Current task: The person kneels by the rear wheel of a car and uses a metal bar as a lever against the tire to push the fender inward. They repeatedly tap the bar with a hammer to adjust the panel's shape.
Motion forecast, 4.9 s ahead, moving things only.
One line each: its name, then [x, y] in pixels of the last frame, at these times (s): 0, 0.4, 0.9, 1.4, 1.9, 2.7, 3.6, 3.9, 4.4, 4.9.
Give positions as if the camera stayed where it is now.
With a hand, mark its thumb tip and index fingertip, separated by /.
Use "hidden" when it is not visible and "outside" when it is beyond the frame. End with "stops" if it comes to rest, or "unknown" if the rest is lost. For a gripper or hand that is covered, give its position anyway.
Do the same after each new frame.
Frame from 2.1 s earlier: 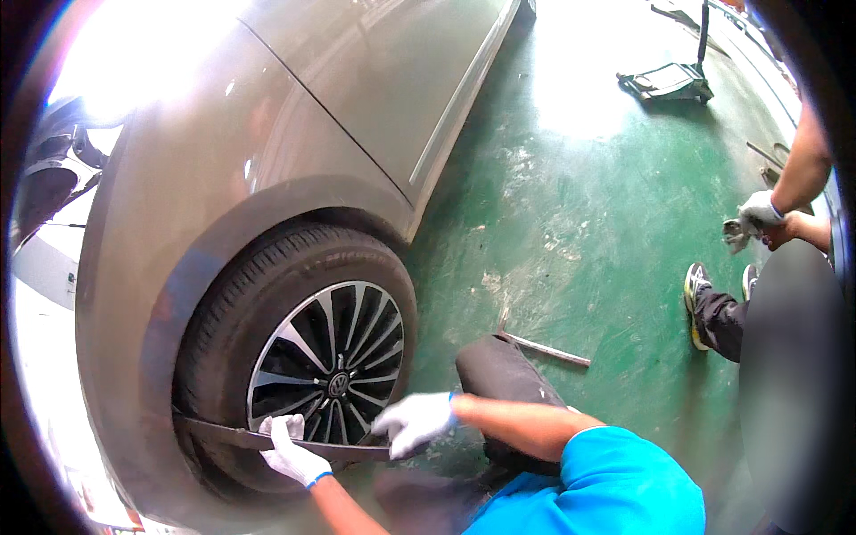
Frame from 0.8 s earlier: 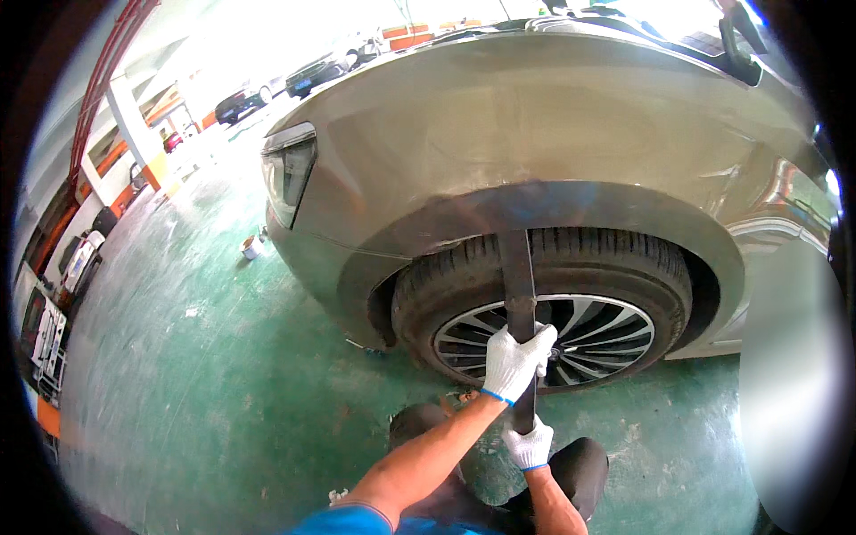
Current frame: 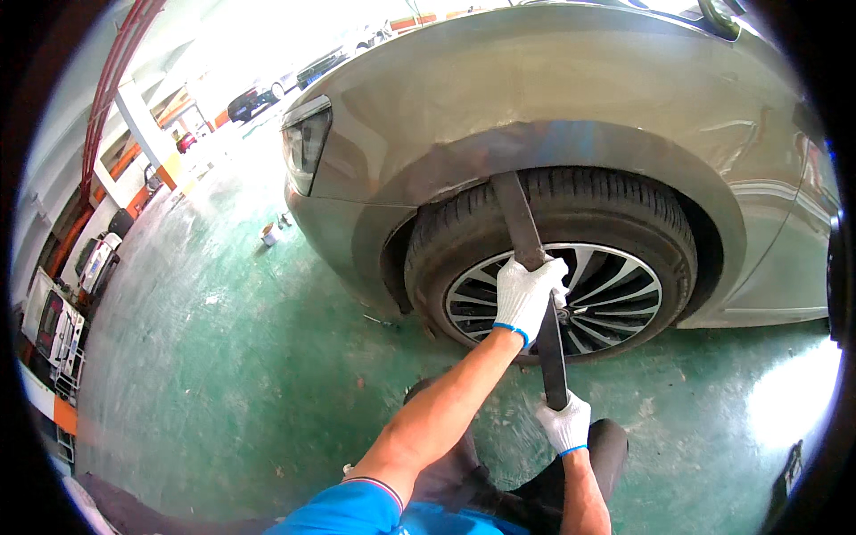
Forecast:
long flat dark metal pry bar: [538, 284] [533, 285] [527, 286] [518, 289] [512, 287] [518, 287] [516, 277] [519, 279] [517, 283] [519, 290]
left hand: [563, 265]/[556, 266] [562, 263]/[555, 268] [558, 268]/[552, 279] [549, 275]/[544, 279] [547, 278]/[541, 280] [550, 272]/[545, 276] [548, 274]/[541, 277] [550, 285]/[545, 290] stops
right hand: [542, 400]/[548, 401] [538, 400]/[544, 400] [528, 395]/[536, 396] [503, 411]/[510, 407] [498, 400]/[503, 397] [511, 398]/[516, 395] [514, 388]/[520, 385] stops

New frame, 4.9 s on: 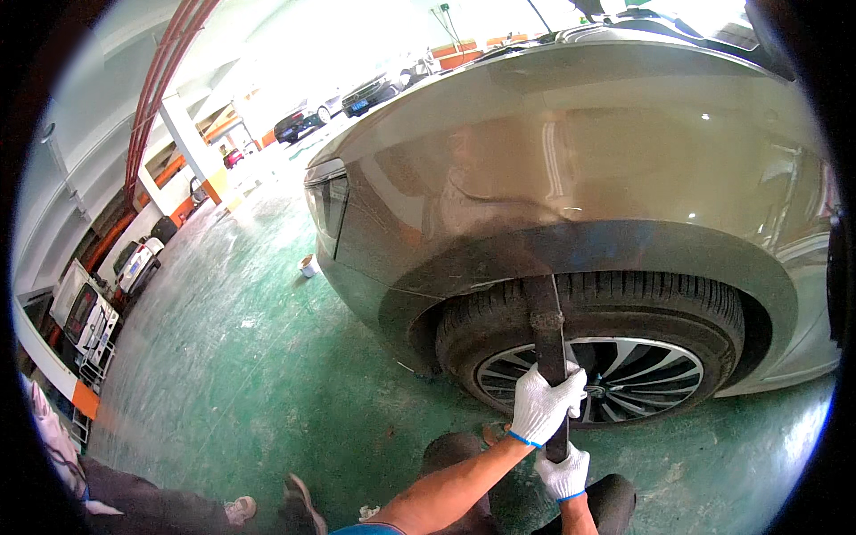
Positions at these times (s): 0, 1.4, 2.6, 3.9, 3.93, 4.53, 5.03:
right hand: [538, 454]/[546, 453] [540, 455]/[548, 450] [546, 453]/[556, 452] [555, 455]/[563, 457] [555, 455]/[563, 457] [553, 453]/[561, 455] [555, 465]/[566, 463]

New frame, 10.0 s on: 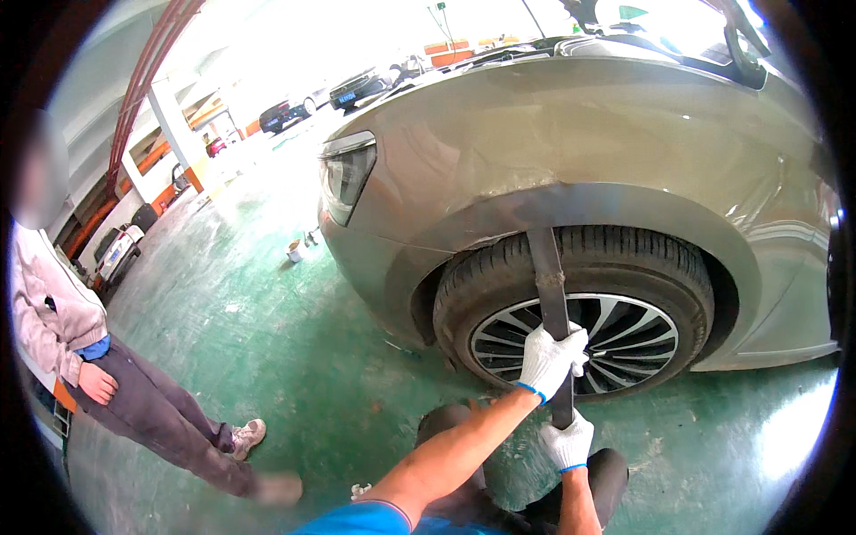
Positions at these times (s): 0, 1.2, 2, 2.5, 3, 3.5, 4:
long flat dark metal pry bar: [555, 322] [562, 328] [604, 347] [616, 343] [600, 342] [574, 339] [552, 320]
left hand: [583, 332]/[580, 334] [587, 335]/[583, 338] [504, 292]/[486, 253] [524, 229]/[499, 163] [513, 218]/[469, 146] [534, 236]/[518, 170] [529, 305]/[509, 278]
right hand: [548, 424]/[555, 418] [551, 422]/[558, 421] [563, 433]/[574, 428] [566, 431]/[574, 428] [556, 430]/[568, 428] [549, 426]/[561, 424] [541, 418]/[551, 414]

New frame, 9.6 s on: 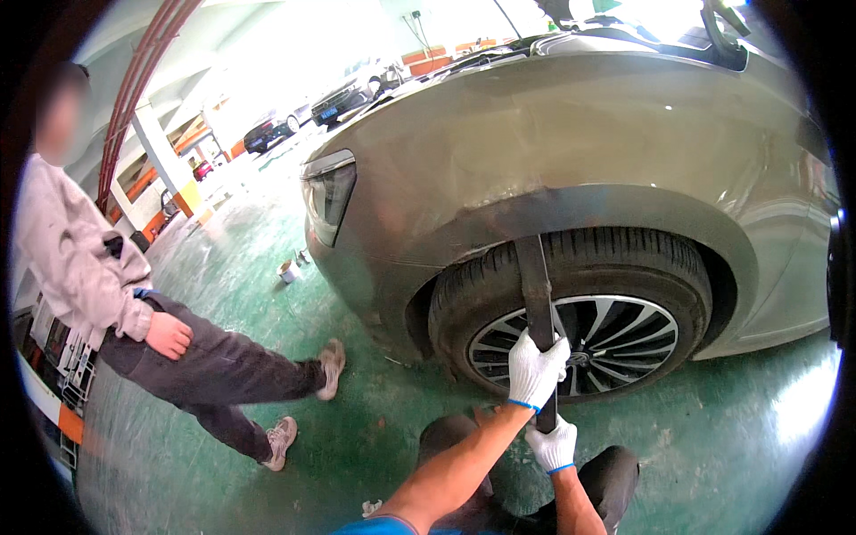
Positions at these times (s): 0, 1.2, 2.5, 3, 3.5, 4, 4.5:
long flat dark metal pry bar: [540, 329] [509, 345] [545, 323] [562, 320] [581, 319] stops
hammer with metal handle: hidden hidden [640, 448] [659, 191] [646, 189] [651, 193] [621, 196]
left hand: [566, 338]/[557, 343] [544, 387]/[530, 382] [556, 384]/[539, 380] [562, 388]/[548, 377] [570, 390]/[556, 380] stops
right hand: [531, 427]/[536, 423] [519, 444]/[525, 435] [633, 458]/[635, 454] [659, 227]/[655, 204] [640, 214]/[648, 214] [643, 225]/[637, 202] [619, 222]/[623, 206]

